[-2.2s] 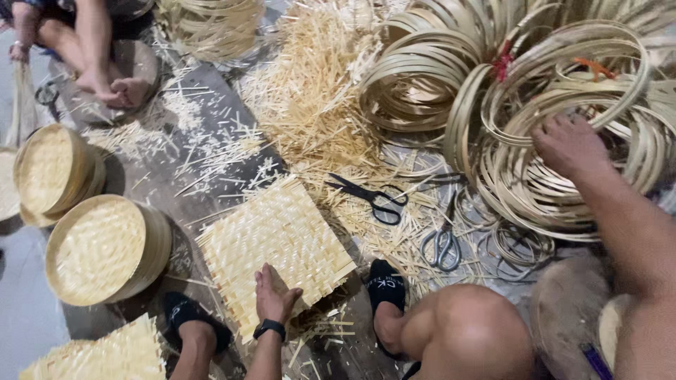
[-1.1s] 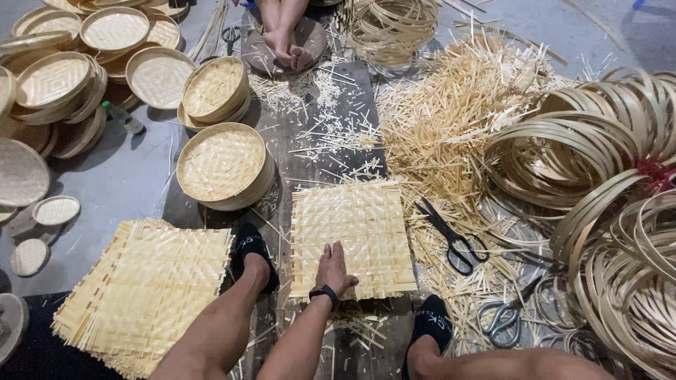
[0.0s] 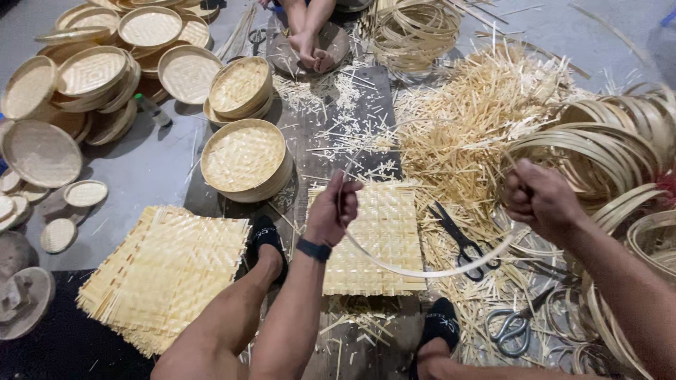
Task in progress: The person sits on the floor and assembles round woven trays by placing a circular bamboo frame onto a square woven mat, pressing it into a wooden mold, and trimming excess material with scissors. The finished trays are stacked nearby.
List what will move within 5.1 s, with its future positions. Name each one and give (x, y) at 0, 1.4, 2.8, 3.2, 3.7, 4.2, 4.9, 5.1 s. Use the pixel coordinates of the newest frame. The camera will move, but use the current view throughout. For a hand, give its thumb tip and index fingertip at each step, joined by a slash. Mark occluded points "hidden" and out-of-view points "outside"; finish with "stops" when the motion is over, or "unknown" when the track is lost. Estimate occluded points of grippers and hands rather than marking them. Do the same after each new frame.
bamboo hoop: (433, 206) (388, 221) (370, 203) (369, 219) (356, 228) (355, 228) (356, 247) (354, 248)
left hand: (336, 173)/(360, 186) (321, 178)/(326, 193) (296, 206)/(308, 212) (295, 205)/(303, 217) (307, 237)/(305, 224) (305, 238)/(301, 229) (309, 248)/(305, 246) (309, 248)/(304, 246)
right hand: (521, 165)/(517, 187) (457, 176)/(443, 197) (441, 185)/(425, 198) (435, 194)/(428, 210) (404, 229)/(410, 228) (402, 230)/(406, 227) (401, 244)/(405, 244) (401, 246)/(404, 245)

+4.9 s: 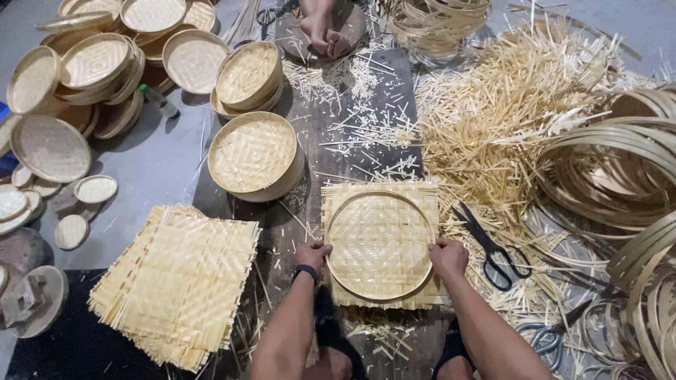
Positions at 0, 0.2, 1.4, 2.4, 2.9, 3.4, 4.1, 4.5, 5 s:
woven bamboo mat: (382, 245) (382, 245) (375, 229) (372, 223) (375, 233) (372, 235) (368, 233) (371, 231) (368, 244)
left hand: (331, 246)/(326, 243) (331, 246)/(325, 243) (368, 198)/(366, 187) (368, 189)/(368, 191) (371, 191)/(368, 196) (372, 189)/(354, 205) (355, 182)/(351, 182) (324, 213)/(325, 224) (324, 216)/(327, 235)
right hand: (431, 245)/(434, 244) (430, 247)/(433, 245) (348, 297)/(351, 258) (381, 187)/(382, 186) (398, 195)/(396, 193) (413, 207)/(413, 218) (362, 178)/(367, 178) (334, 198)/(358, 206) (337, 202)/(356, 202)

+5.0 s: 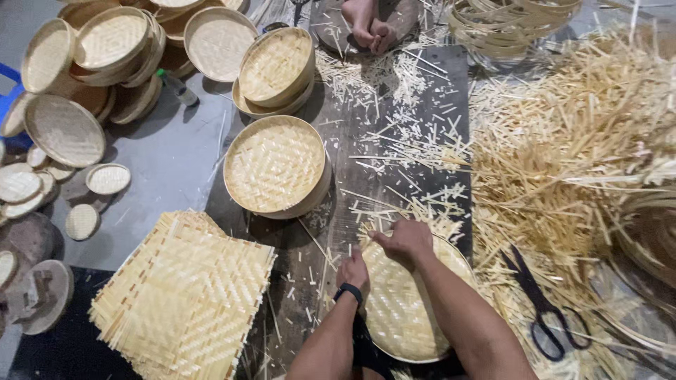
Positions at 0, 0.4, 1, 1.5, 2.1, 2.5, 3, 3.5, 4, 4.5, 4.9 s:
woven bamboo mat: (408, 298) (411, 289) (415, 288) (421, 286) (421, 315) (420, 320) (415, 299) (416, 303) (416, 308) (421, 316) (420, 320)
bamboo hoop: (414, 298) (411, 291) (415, 290) (421, 286) (421, 317) (420, 320) (415, 301) (416, 303) (416, 308) (421, 316) (420, 320)
round wooden mold: hidden hidden hidden hidden (423, 316) (422, 318) (416, 301) (417, 303) (417, 308) (421, 316) (420, 319)
black scissors: (542, 305) (542, 305) (542, 305) (542, 305) (542, 305) (528, 313) (506, 310) (485, 298) (471, 286) (466, 286) (470, 295)
left hand: (355, 244)/(357, 263) (357, 268)/(342, 266) (353, 276)/(346, 278) (338, 264)/(353, 260) (377, 288)/(347, 274) (442, 285)/(388, 285) (452, 301)/(424, 267) (453, 318)/(432, 274) (451, 322)/(432, 275) (445, 343)/(442, 292) (440, 358)/(453, 307)
right hand: (372, 236)/(394, 235) (495, 287)/(506, 280) (493, 317)/(504, 303) (513, 273)/(481, 272) (512, 318)/(514, 316) (534, 347)/(554, 336) (513, 333)/(539, 327) (497, 327)/(521, 319) (489, 312)/(512, 314) (484, 314)/(509, 314) (495, 323)/(513, 310)

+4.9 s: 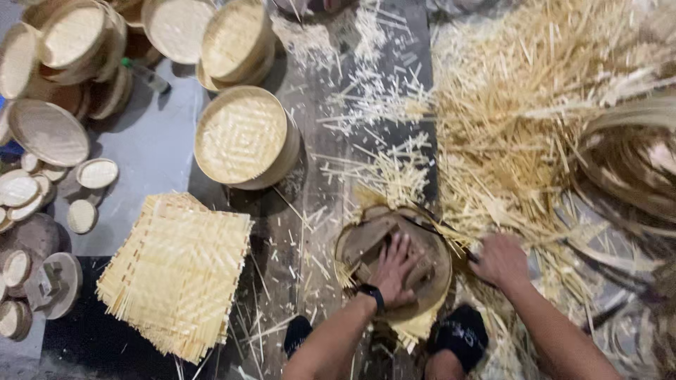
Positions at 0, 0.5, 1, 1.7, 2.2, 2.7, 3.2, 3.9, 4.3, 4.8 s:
black scissors: (449, 236) (444, 234) (438, 230) (464, 238) (460, 241) (466, 243) (459, 248) (446, 257) (435, 240) (431, 236)
left hand: (414, 295)/(423, 249) (430, 273)/(389, 244) (421, 290)/(396, 248) (390, 307)/(403, 266) (412, 292)/(388, 247) (412, 296)/(400, 250) (394, 311)/(406, 266) (432, 286)/(390, 256) (430, 285)/(389, 256) (426, 306)/(398, 261)
right hand: (469, 259)/(488, 245) (456, 257)/(482, 249) (456, 245)/(473, 240) (475, 260)/(505, 261) (477, 261)/(494, 257) (481, 259)/(497, 267) (474, 271)/(495, 265) (472, 288)/(486, 288) (448, 257)/(467, 256) (450, 258)/(469, 251)

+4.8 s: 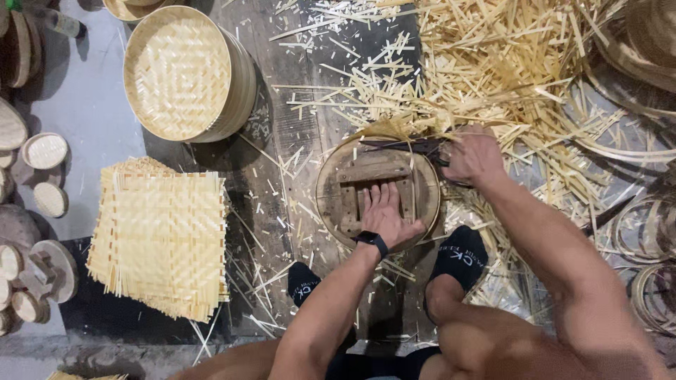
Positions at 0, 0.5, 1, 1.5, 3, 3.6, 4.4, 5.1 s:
woven bamboo mat: (378, 190) (381, 194) (380, 196) (379, 199) (380, 206) (377, 204) (378, 198) (378, 177)
bamboo hoop: (378, 192) (381, 194) (380, 196) (379, 199) (380, 206) (377, 204) (378, 198) (378, 177)
round wooden mold: (378, 193) (381, 193) (380, 196) (378, 200) (379, 209) (375, 205) (378, 197) (377, 176)
black scissors: (423, 148) (424, 147) (424, 145) (558, 178) (492, 146) stops
left hand: (421, 226)/(388, 182) (410, 243)/(395, 192) (388, 253)/(397, 203) (375, 254)/(395, 209) (407, 145)/(392, 147) (326, 177)/(325, 179) (323, 218)/(326, 222) (359, 231)/(355, 232)
right hand: (446, 167)/(468, 155) (453, 160)/(472, 149) (450, 161)/(474, 163) (549, 191)/(574, 197) (431, 189)/(436, 191) (461, 187)/(471, 176) (436, 211)/(439, 209) (434, 203)/(438, 202)

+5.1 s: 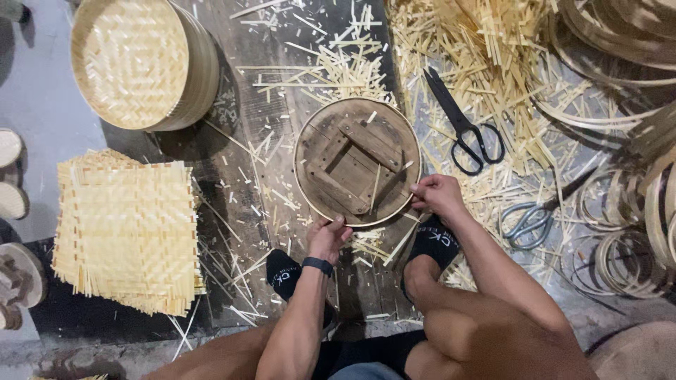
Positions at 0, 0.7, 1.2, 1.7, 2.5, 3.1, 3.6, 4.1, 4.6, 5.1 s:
woven bamboo mat: (357, 163) (354, 135) (301, 134) (354, 154) (103, 45) (93, 47) (100, 49) (107, 62) stops
bamboo hoop: (357, 163) (354, 135) (301, 134) (354, 154) (103, 45) (93, 47) (100, 49) (107, 62) stops
round wooden mold: (357, 163) (418, 160) (380, 158) (368, 154) (347, 148) (347, 148) (347, 148) (347, 148) hidden hidden
woven bamboo mat: (133, 232) (133, 232) (133, 232) (133, 232) (133, 232) (133, 232) (133, 232) (142, 213) (317, 130) (361, 144)
left hand: (340, 217)/(336, 219) (313, 176)/(308, 156) (218, 150)/(251, 161) (335, 161)/(315, 141) (185, 119)/(190, 103) (171, 115)/(175, 100) (179, 120)/(167, 97) (146, 204)/(151, 208) (346, 214)/(357, 192) (300, 165)/(295, 159)
right hand: (412, 186)/(416, 185) (480, 150)/(438, 137) (442, 164)/(406, 168) (423, 177)/(430, 184) (421, 210)/(426, 201) (421, 207)/(426, 200) (424, 204)/(428, 198) (430, 196)/(434, 191) (451, 150)/(425, 154) (426, 160)/(441, 145)

